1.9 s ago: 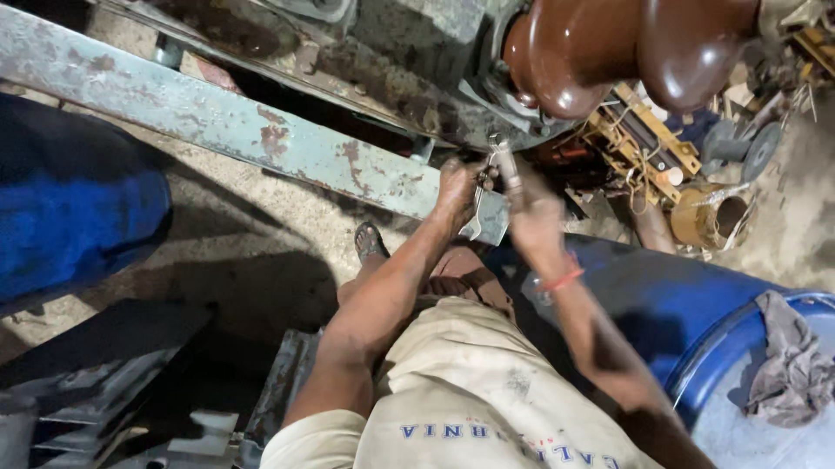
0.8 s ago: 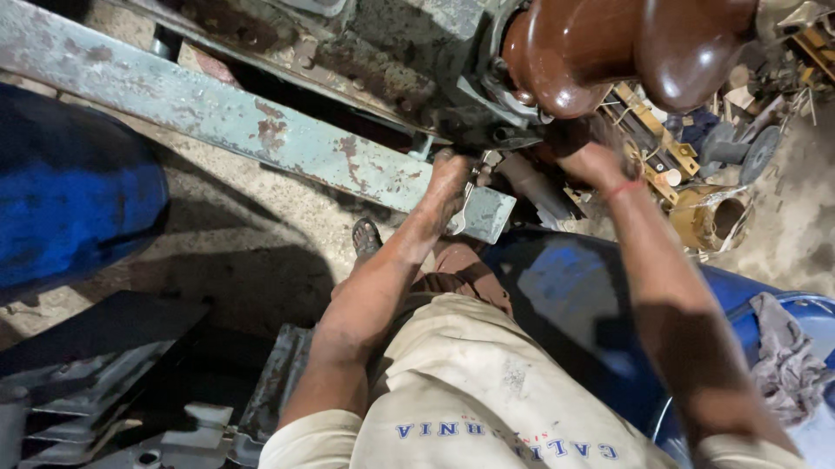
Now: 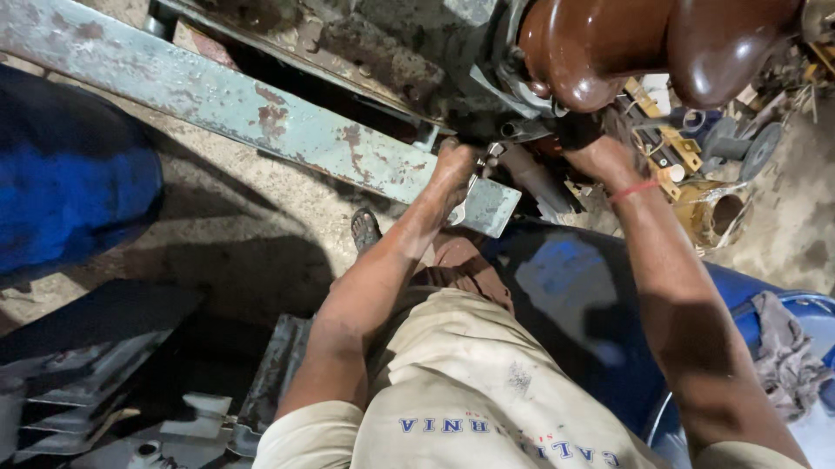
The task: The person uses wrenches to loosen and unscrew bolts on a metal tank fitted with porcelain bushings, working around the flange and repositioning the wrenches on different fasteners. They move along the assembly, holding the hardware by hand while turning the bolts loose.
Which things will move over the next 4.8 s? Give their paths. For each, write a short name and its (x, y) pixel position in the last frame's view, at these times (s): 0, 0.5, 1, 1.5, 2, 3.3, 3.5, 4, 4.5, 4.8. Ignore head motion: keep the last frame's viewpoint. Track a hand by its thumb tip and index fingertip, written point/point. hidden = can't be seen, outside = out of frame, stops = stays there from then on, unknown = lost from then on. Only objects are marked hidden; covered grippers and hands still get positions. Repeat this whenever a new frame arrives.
long steel ring spanner: (571, 128) (531, 208) (511, 213) (575, 129) (578, 148) (567, 111) (492, 201) (552, 169) (577, 115) (485, 204)
steel open-end wrench: (471, 184) (481, 187) (479, 187) (468, 182) (477, 183) (473, 160) (469, 185) (461, 171) (460, 169) (462, 183)
left hand: (484, 149)/(491, 141) (491, 154)/(496, 148) (478, 154)/(484, 149) (483, 151)/(489, 143) (489, 147)/(493, 145) (488, 119)/(482, 120) (486, 123)/(481, 130) (479, 125)/(477, 124) (473, 122)/(470, 125) (474, 123)/(476, 131)
right hand: (549, 137)/(556, 118) (519, 172)/(513, 167) (518, 160)/(509, 162) (538, 148)/(547, 130) (549, 141)/(560, 139) (555, 148)/(561, 151) (505, 190)/(501, 176) (527, 161)/(528, 142) (556, 129)/(561, 107) (493, 185)/(488, 179)

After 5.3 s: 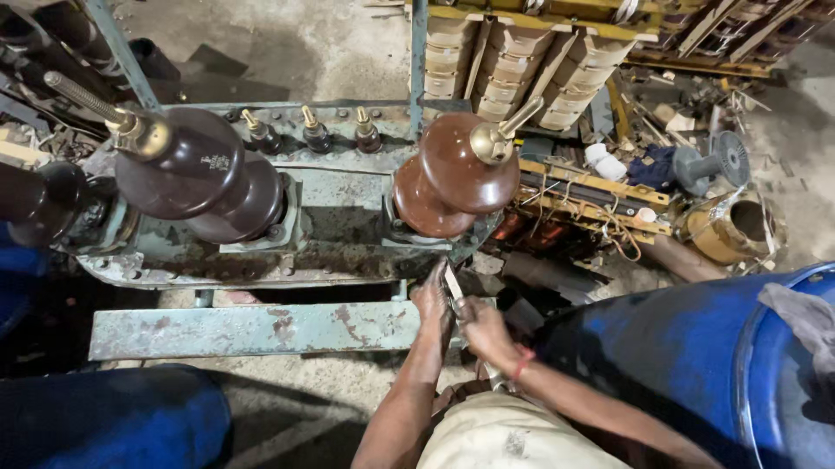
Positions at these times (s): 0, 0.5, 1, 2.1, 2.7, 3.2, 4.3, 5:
long steel ring spanner: (470, 319) (514, 276) (501, 234) (498, 229) (501, 224) (505, 243) (507, 267) (494, 223)
right hand: (473, 303)/(471, 305) (481, 288)/(488, 280) (478, 243)/(485, 221) (514, 253)/(500, 237) (500, 243)/(497, 220) (496, 245)/(478, 235) (488, 267)/(489, 266) (493, 239)/(485, 216)

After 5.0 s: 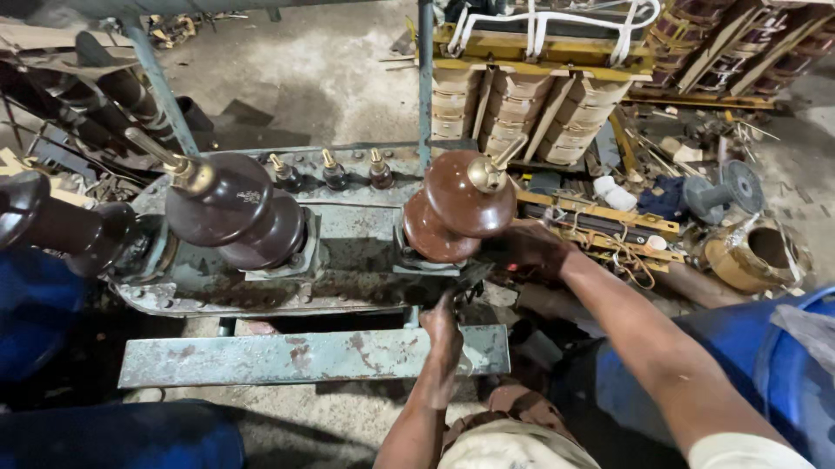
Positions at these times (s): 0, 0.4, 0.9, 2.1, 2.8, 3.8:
long steel ring spanner: (502, 254) (513, 313) (501, 336) (514, 337) (521, 300) (520, 322)
right hand: (502, 269)/(494, 247) (497, 312)/(512, 322) (509, 340)/(506, 331) (508, 357)/(532, 356) (508, 312)/(534, 313) (516, 321)/(542, 300)

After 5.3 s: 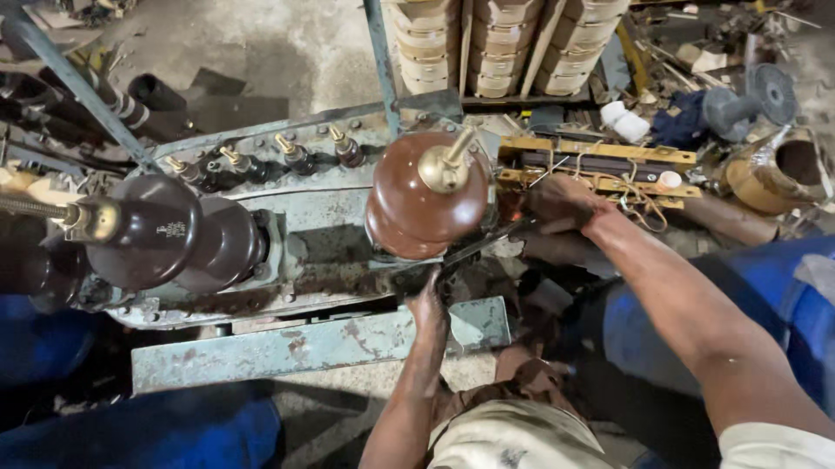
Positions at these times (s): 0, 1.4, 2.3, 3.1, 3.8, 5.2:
long steel ring spanner: (502, 233) (499, 246) (552, 285) (535, 291) (535, 256) (517, 225)
steel open-end wrench: (446, 306) hidden (460, 314) (499, 294) (496, 294) (494, 286)
left hand: (438, 267)/(423, 256) (423, 254)/(433, 253) (457, 301)/(461, 292) (479, 263)/(487, 258) (472, 257)/(482, 258) (467, 240)/(476, 249)
right hand: (531, 253)/(540, 225) (515, 240)/(524, 214) (512, 275)/(512, 273) (510, 273)/(501, 272) (514, 259)/(514, 251) (510, 242)/(508, 233)

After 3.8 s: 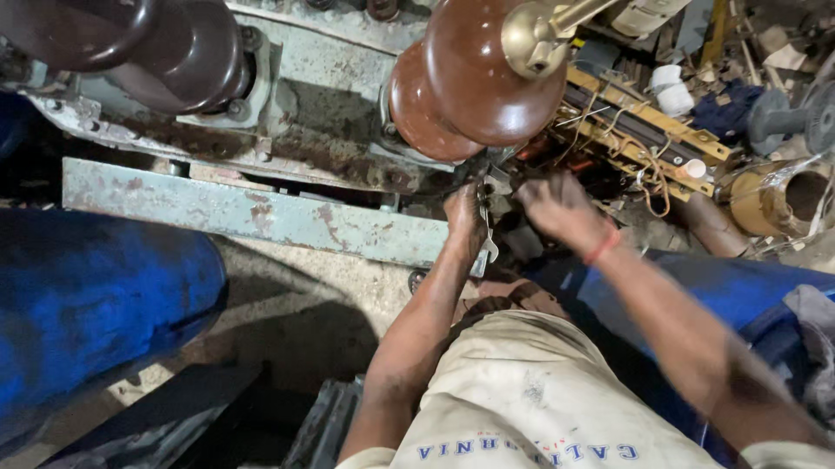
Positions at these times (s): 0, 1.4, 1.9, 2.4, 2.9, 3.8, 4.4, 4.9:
long steel ring spanner: (543, 199) (537, 160) (543, 133) (549, 124) (552, 140) (504, 221) (507, 222) (509, 215)
steel open-end wrench: (485, 224) (487, 216) (485, 212) (481, 213) (483, 209) (481, 204) stops
left hand: (476, 179)/(485, 183) (477, 159)/(483, 171) (471, 164)/(480, 167) (472, 159)/(477, 164) (469, 161)/(478, 160) (470, 160)/(477, 167) (474, 149)/(479, 163) (475, 146)/(484, 156)
right hand: (520, 195)/(523, 187) (524, 176)/(524, 166) (525, 158)/(530, 148) (524, 150)/(530, 143) (520, 150)/(517, 143) (506, 203)/(502, 196) stops

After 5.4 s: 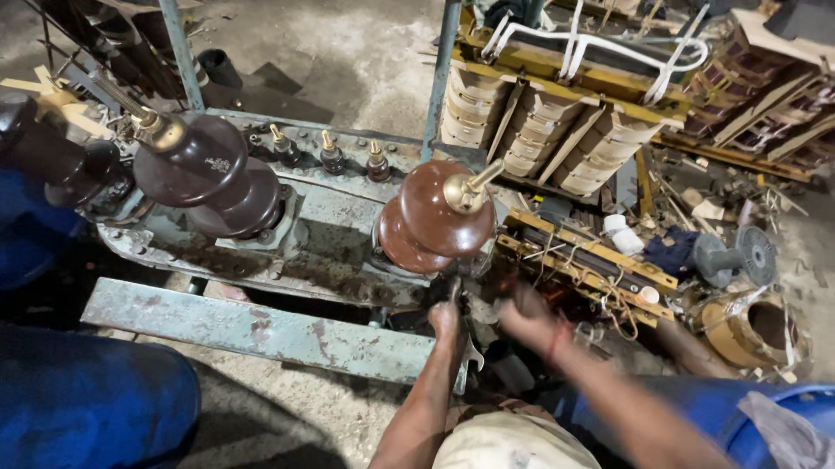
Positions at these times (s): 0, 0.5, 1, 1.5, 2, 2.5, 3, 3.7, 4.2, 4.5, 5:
long steel ring spanner: (519, 310) (517, 274) (517, 255) (522, 286) (529, 314) (525, 300) (531, 322) (489, 357) (531, 309) (481, 355) (528, 310)
left hand: (452, 285)/(459, 283) (452, 285)/(456, 279) (453, 284)/(457, 282) (457, 269)/(461, 287) (449, 289)/(457, 298) (461, 281)/(464, 309) (459, 291)/(466, 302) (454, 293)/(459, 307) (459, 286)/(465, 295) (458, 285)/(466, 297) (456, 289)/(455, 294)
right hand: (474, 312)/(477, 291) (486, 291)/(487, 280) (509, 268)/(504, 255) (545, 309)/(553, 299) (560, 334)/(571, 327) (547, 313)/(558, 297) (546, 338)/(572, 338) (497, 375)/(519, 397) (570, 327)/(574, 315) (488, 372)/(511, 389) (561, 312)/(561, 303)

